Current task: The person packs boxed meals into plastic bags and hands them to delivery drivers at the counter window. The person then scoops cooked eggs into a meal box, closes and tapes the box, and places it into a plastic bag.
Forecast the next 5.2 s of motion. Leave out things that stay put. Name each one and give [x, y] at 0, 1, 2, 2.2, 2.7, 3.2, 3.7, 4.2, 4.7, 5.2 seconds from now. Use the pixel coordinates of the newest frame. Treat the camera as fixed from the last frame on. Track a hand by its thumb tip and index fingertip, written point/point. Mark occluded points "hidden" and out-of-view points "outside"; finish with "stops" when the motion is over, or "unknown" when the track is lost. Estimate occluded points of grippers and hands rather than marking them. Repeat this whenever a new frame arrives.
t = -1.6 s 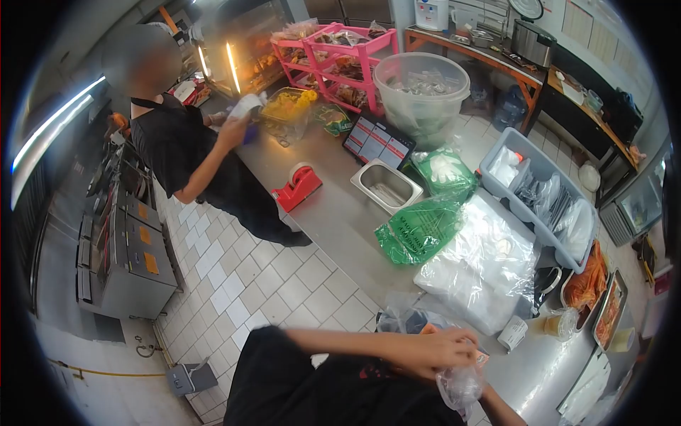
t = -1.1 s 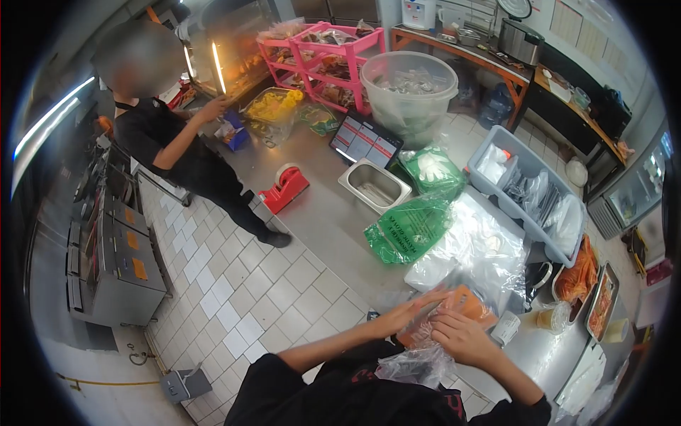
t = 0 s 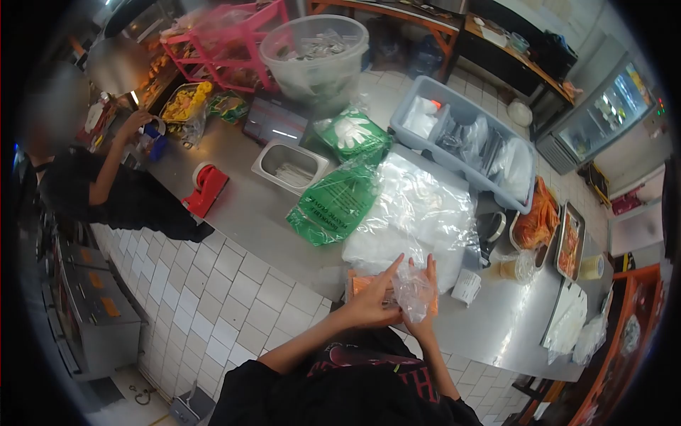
orange meal box in a clear plastic bag: [385, 293] [361, 291] [410, 298] [417, 302] [411, 297] [415, 300] [413, 302] [402, 296] [398, 296] [395, 294]
short white order receipt: [466, 286] [466, 286] [466, 286] [466, 286] [466, 286] [466, 286] [470, 288] [419, 313] [420, 306] [414, 312]
left hand: [399, 300]/[402, 259] [403, 308]/[411, 284] [401, 301]/[395, 286] [420, 303]/[419, 289] [399, 304]/[398, 303] [414, 309]/[412, 304] [370, 267]/[369, 244] [426, 309]/[440, 291] [420, 312]/[435, 292] [416, 314]/[433, 295]
right hand: [397, 292]/[419, 261] [282, 166]/[285, 164] [411, 308]/[417, 304] [421, 307]/[423, 305] [426, 308]/[423, 303] [426, 310]/[428, 306] [472, 300]/[475, 293] [460, 300]/[469, 297] [480, 285]/[482, 288] [428, 272]/[442, 274]

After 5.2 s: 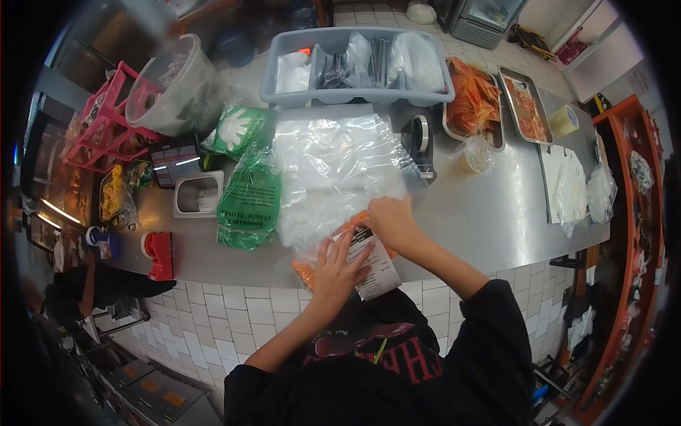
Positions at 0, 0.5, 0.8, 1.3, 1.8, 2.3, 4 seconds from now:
orange meal box in a clear plastic bag: [338, 258] [341, 264] [341, 264] [341, 264] [337, 257] hidden [649, 297]
short white order receipt: [372, 264] [365, 258] [365, 258] [365, 258] [363, 251] hidden [649, 286]
left hand: [369, 269]/[372, 242] [388, 197]/[390, 176] [379, 169]/[377, 159] [436, 198]/[439, 198] [362, 206]/[373, 202] [376, 283]/[378, 249] [596, 264]/[593, 264]
right hand: [357, 220]/[377, 214] [447, 167]/[447, 172] [438, 173]/[437, 181] [428, 272]/[429, 278] [350, 289]/[347, 293] [440, 336]/[439, 335] unknown

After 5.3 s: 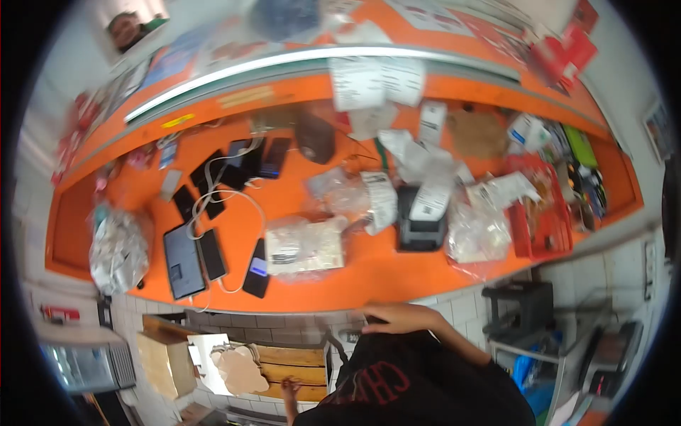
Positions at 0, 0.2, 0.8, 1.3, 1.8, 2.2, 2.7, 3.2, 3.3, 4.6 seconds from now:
orange meal box in a clear plastic bag: [346, 196] [346, 196] [346, 196] [346, 196] [346, 196] [346, 196] [346, 196] [331, 184] [323, 179] [327, 178]
short white order receipt: [380, 200] [380, 200] [380, 200] [380, 200] [380, 200] [380, 200] [380, 200] [358, 177] [353, 176] [352, 182]
cream and red meal box in a clear plastic bag: [305, 247] [305, 247] [305, 247] [305, 247] [305, 247] [305, 247] [305, 247] [305, 247] [305, 247] [318, 264]
left hand: [283, 378]/[290, 375] [269, 371]/[276, 373] [330, 355]/[334, 355] [291, 307]/[296, 303] [289, 315]/[291, 314] [292, 320]/[293, 320] [295, 321]/[297, 322] [301, 327]/[303, 329] [301, 325]/[302, 328] [283, 278]/[279, 276]
right hand: [368, 340]/[355, 324] [446, 293]/[446, 282] [477, 231]/[482, 207] [475, 221]/[484, 194] [463, 157]/[465, 142] [379, 222]/[364, 204] [375, 220]/[365, 207] [352, 208]/[342, 197] [349, 209]/[337, 197] [381, 279]/[378, 277]

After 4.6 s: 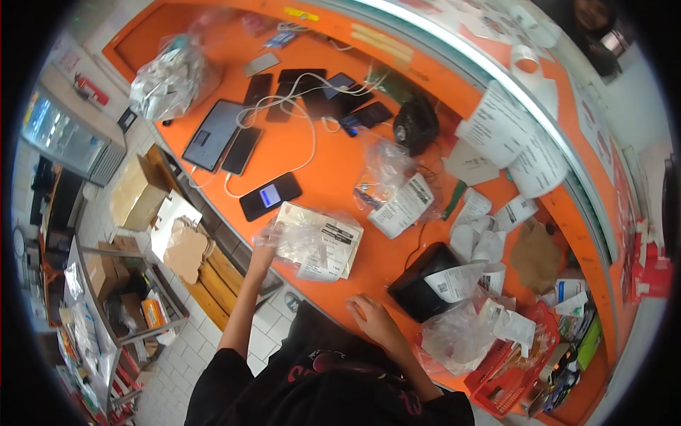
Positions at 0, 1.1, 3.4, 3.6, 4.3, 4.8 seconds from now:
cream and red meal box in a clear plastic bag: [316, 242] [350, 222] stops
left hand: [277, 227]/[277, 220] [295, 232]/[292, 232] unknown
right hand: [352, 306]/[352, 301] [468, 331]/[488, 325] unknown

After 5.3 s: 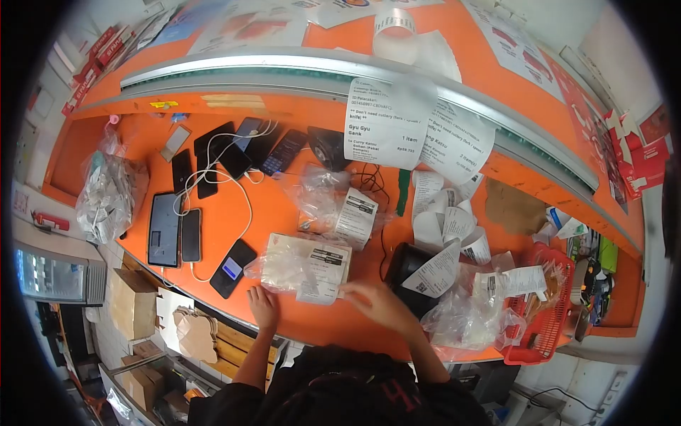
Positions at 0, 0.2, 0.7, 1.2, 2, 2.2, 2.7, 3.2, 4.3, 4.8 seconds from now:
orange meal box in a clear plastic bag: [330, 206] [330, 206] [329, 202] [333, 212] outside outside hidden hidden hidden hidden
short white order receipt: [356, 217] [356, 216] [352, 210] [362, 232] [517, 29] [466, 18] hidden hidden hidden hidden
left hand: [267, 293]/[263, 292] [267, 293]/[263, 292] [268, 295]/[262, 291] [269, 296]/[263, 294] [265, 296]/[262, 293] [252, 326]/[254, 326] outside/[322, 425] outside unknown
right hand: [351, 295]/[346, 285] [364, 230]/[365, 214] [349, 232]/[352, 198] [358, 207]/[343, 186] unknown

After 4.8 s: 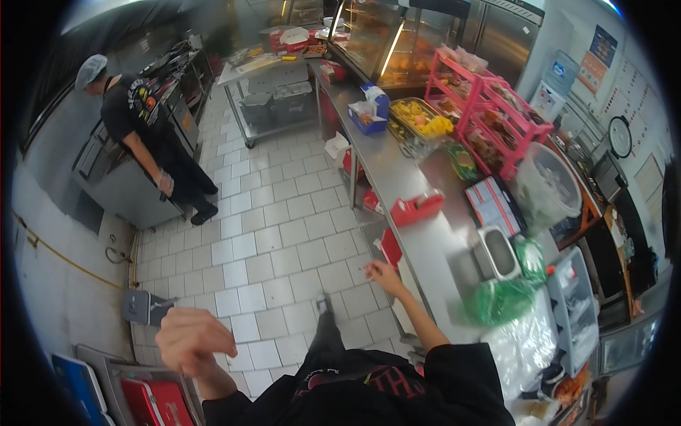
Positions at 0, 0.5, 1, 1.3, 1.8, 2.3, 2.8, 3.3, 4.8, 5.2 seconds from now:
long white receipt with QR code: [375, 98] [375, 98] [375, 98] [388, 100] [382, 80] [345, 75] [334, 86] [365, 71] hidden [358, 99]
blue meal box: [368, 117] [368, 117] [368, 117] [368, 111] [373, 82] stops
small sauce packet: hidden hidden hidden hidden hidden hidden [443, 96] [388, 83] hidden hidden
left hand: [193, 365]/[231, 351] [338, 90]/[341, 99] [365, 105]/[365, 106] [375, 95]/[375, 98] [366, 82]/[374, 94] [340, 69]/[348, 74] [335, 82]/[338, 91] [367, 73]/[372, 78] unknown
right hand: [370, 273]/[368, 272] [400, 190]/[400, 193] [373, 117]/[380, 118] [380, 107]/[381, 114] [379, 86]/[377, 90] [430, 93]/[430, 95] [436, 94]/[439, 96] [392, 82]/[393, 83] unknown

